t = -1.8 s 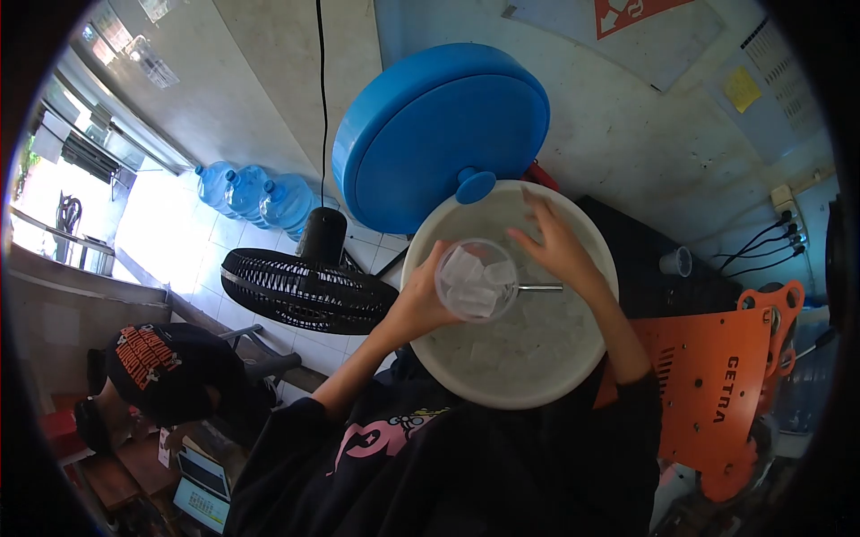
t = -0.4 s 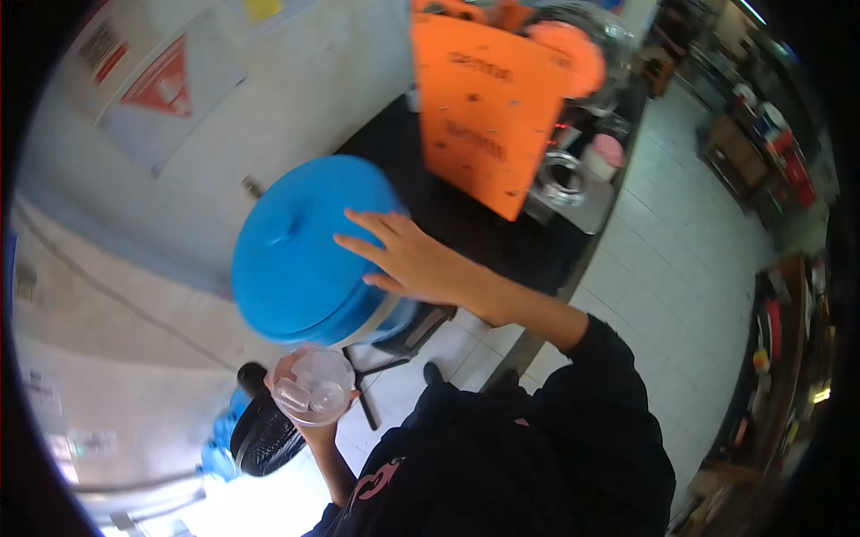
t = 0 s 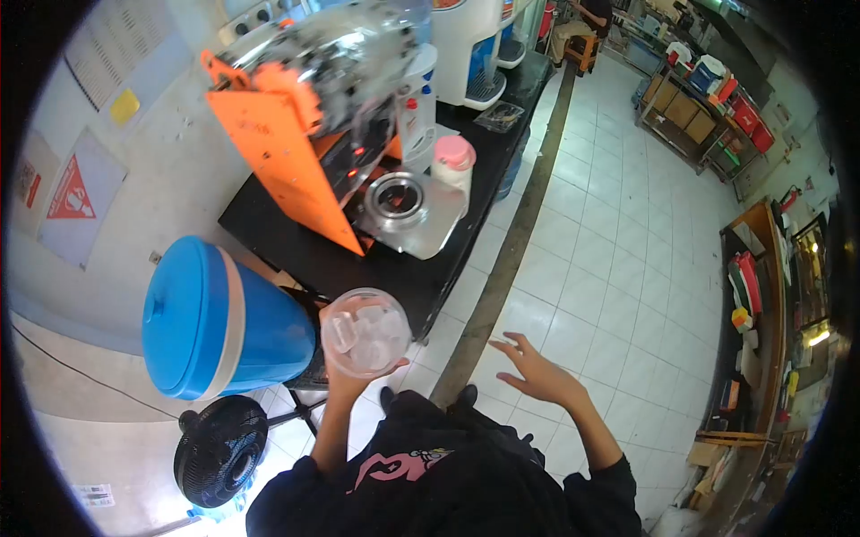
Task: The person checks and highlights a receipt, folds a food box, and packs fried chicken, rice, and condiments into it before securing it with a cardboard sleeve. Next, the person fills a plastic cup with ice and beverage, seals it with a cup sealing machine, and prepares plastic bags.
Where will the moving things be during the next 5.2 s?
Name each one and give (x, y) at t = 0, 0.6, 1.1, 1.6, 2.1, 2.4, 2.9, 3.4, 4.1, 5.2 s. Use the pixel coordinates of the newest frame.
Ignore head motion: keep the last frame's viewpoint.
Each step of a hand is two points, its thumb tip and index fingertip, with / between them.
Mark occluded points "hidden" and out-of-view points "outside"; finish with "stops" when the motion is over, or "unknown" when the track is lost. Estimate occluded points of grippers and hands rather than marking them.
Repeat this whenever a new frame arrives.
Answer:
large clear plastic drink cup: (365, 333) (523, 183) (492, 140) stops
small clear measuring cup: hidden (513, 50) (504, 50) (509, 33) (506, 43) (505, 48) (518, 36) (503, 39) stops
left hand: (407, 366)/(350, 307) (544, 199)/(512, 169) (508, 146)/(480, 135) (506, 141)/(479, 139) stops
right hand: (497, 374)/(489, 339) (551, 192)/(541, 166) (496, 80)/(500, 70) (493, 41)/(493, 37) (499, 63)/(494, 53) (497, 62)/(488, 61) (505, 52)/(503, 44) (489, 47)/(490, 38) stops

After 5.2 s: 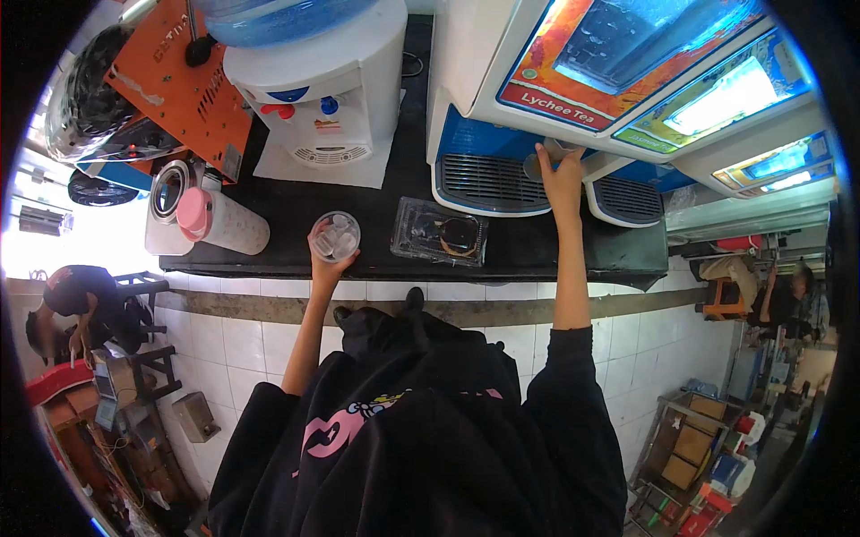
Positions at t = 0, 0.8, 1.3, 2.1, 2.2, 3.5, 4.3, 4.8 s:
large clear plastic drink cup: (335, 236) (337, 236) (337, 236) (508, 221) (527, 229) (430, 222) (325, 231) (328, 232)
small clear measuring cup: (544, 160) (542, 159) (540, 158) (577, 211) (580, 225) (578, 228) (551, 158) (544, 154)
left hand: (359, 253)/(327, 222) (358, 252)/(328, 222) (359, 253)/(328, 222) (512, 263)/(502, 197) (533, 278)/(529, 205) (444, 282)/(424, 194) (346, 248)/(312, 218) (304, 352)/(307, 346)
right hand: (536, 144)/(577, 138) (535, 144)/(574, 136) (533, 142)/(570, 135) (570, 230)/(595, 194) (589, 240)/(606, 201) (566, 235)/(589, 195) (548, 145)/(576, 141) (547, 143)/(569, 143)

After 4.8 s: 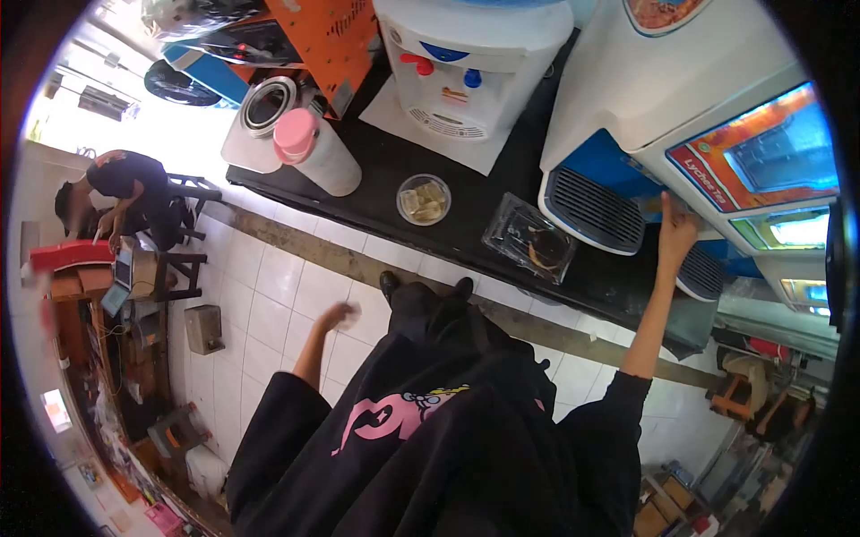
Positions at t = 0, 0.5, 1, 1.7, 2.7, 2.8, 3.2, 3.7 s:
large clear plastic drink cup: (423, 200) (423, 200) (420, 200) (521, 246) (592, 294) (579, 281) (403, 217) (140, 254)
small clear measuring cup: (654, 204) (656, 208) (658, 212) (648, 263) (651, 275) (649, 238) (622, 201) (622, 201)
left hand: (351, 307)/(354, 302) (357, 276)/(365, 279) (439, 231)/(414, 185) (535, 281)/(525, 213) (578, 336)/(591, 249) (569, 321)/(573, 233) (450, 270)/(412, 180) (224, 269)/(203, 202)
right hand: (662, 196)/(677, 203) (667, 196)/(683, 201) (664, 202)/(685, 205) (630, 276)/(663, 244) (645, 280)/(673, 246) (630, 247)/(657, 221) (600, 228)/(623, 215) (190, 287)/(150, 215)

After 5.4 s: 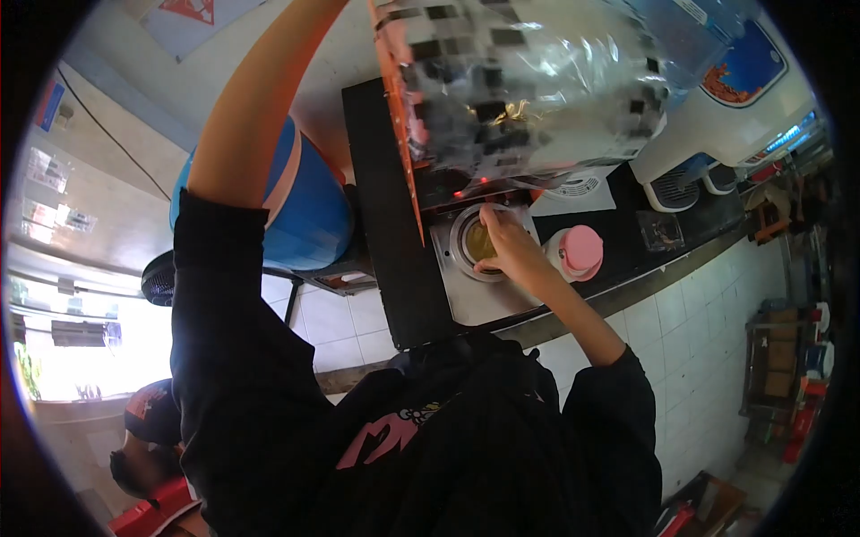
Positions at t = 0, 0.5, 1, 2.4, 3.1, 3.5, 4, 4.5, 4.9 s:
large clear plastic drink cup: (481, 240) (542, 196) stops
metal sliding tray of cup sealer: (486, 268) (490, 266) (483, 233) hidden hidden hidden hidden hidden hidden
sealer lever with black grip: hidden hidden hidden hidden (658, 228) (657, 228) (658, 225) (668, 213) outside
left hand: outside (642, 96)/outside outside (602, 61)/(643, 1) (607, 61)/(642, 7) (610, 60)/(655, 2) (596, 58)/outside (616, 55)/outside (602, 20)/outside
right hand: (477, 266)/(482, 213) (501, 324)/(503, 330) (491, 263)/(478, 266) (782, 173)/(755, 180) (737, 275)/(701, 287) (738, 272)/(700, 289) (739, 274)/(699, 287) (752, 258)/(717, 263) unknown

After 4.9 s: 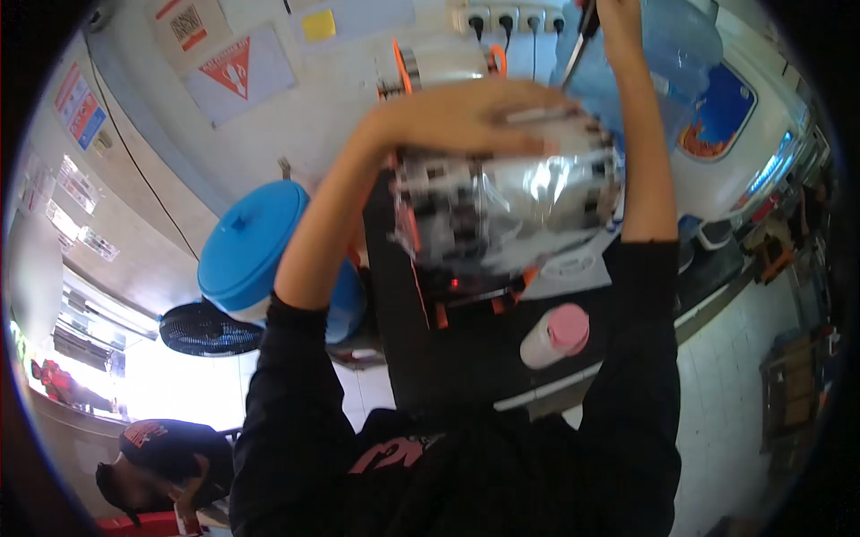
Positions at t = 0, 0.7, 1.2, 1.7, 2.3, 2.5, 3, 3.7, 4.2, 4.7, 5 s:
large clear plastic drink cup: (476, 290) (476, 290) (476, 290) (485, 325) (492, 324) (488, 325) (456, 451) outside outside hidden hidden
metal sliding tray of cup sealer: hidden (477, 301) (496, 344) (490, 344) (490, 344) (490, 344) (490, 344) hidden hidden hidden hidden
sealer lever with black grip: (586, 27) hidden hidden (524, 4) (524, 4) (524, 4) hidden hidden hidden hidden hidden
left hand: (544, 142)/(570, 93) (366, 292)/(382, 294) (469, 329)/(473, 324) (494, 356)/(489, 305) (500, 361)/(502, 300) (493, 360)/(490, 301) (478, 475)/(421, 468) outside unknown
right hand: outside/(590, 1) (485, 318)/(484, 309) (499, 393)/(500, 379) (496, 352)/(486, 344) (495, 347)/(482, 342) (496, 346)/(482, 344) (486, 434)/(484, 428) outside unknown

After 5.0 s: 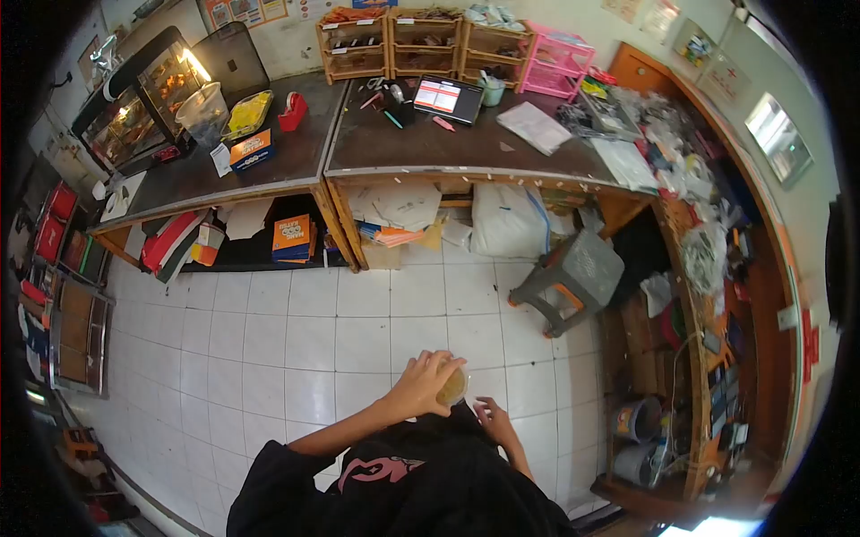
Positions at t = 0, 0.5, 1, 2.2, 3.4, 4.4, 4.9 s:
large clear plastic drink cup: (450, 384) (384, 184) (386, 125) hidden hidden hidden hidden
clear bag of boxed food with receipt: hidden hidden hidden (702, 217) (702, 217) (702, 217) (716, 199)
small clear bluish plastic bag: hidden (559, 30) (559, 30) (568, 42) (531, 15) (541, 14) (545, 14)
left hand: (444, 409)/(461, 361) (390, 205)/(379, 167) (392, 133)/(378, 116) (546, 40)/(551, 37) outside (544, 15)/(541, 13) (538, 6)/(533, 6)
right hand: (477, 405)/(477, 399) (476, 231)/(481, 228) (485, 145)/(486, 148) (610, 193)/(609, 199) (680, 188)/(679, 190) (703, 201)/(709, 201) (727, 191)/(730, 191)

